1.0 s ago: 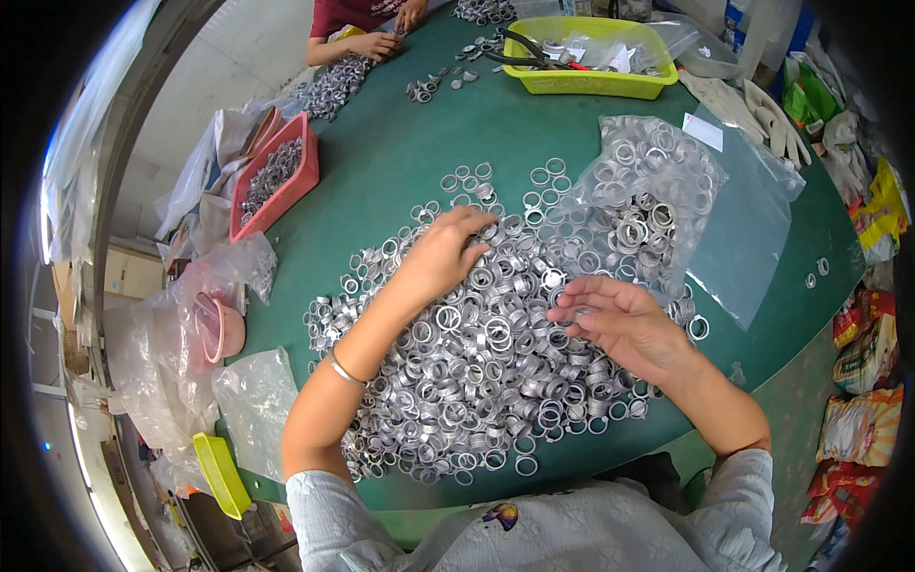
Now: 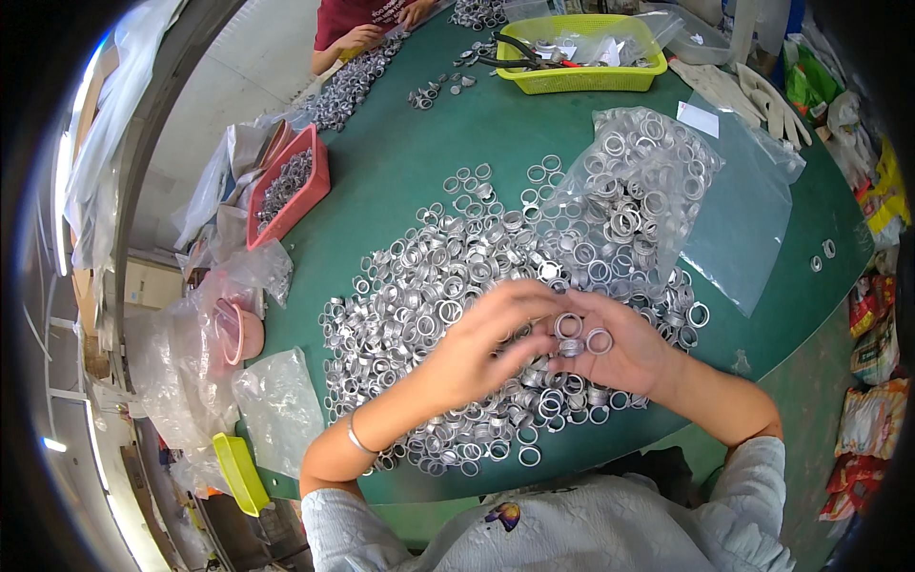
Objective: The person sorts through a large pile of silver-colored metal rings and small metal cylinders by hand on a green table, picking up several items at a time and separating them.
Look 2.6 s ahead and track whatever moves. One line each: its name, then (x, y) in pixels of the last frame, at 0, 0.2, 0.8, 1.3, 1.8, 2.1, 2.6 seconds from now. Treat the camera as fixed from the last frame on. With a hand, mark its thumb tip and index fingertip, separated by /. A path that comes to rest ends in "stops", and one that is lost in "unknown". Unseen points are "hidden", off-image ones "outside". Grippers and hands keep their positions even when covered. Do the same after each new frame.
bunch of silver metal rings: (578, 336) (592, 320) (583, 341) (597, 328) (613, 309) (618, 300) (584, 340)
wide silver metal ring: hidden hidden hidden hidden hidden (535, 305) (539, 330)
left hand: (535, 334)/(545, 302) (491, 330)/(480, 291) (520, 370)/(518, 324) (508, 324)/(501, 295) (456, 305)/(468, 284) (528, 311)/(530, 297) (528, 334)/(532, 314)
right hand: (576, 293)/(545, 307) (591, 282)/(557, 289) (570, 313)/(539, 316) (581, 296)/(565, 309) (607, 276)/(590, 276) (614, 268)/(600, 265) (575, 306)/(547, 315)

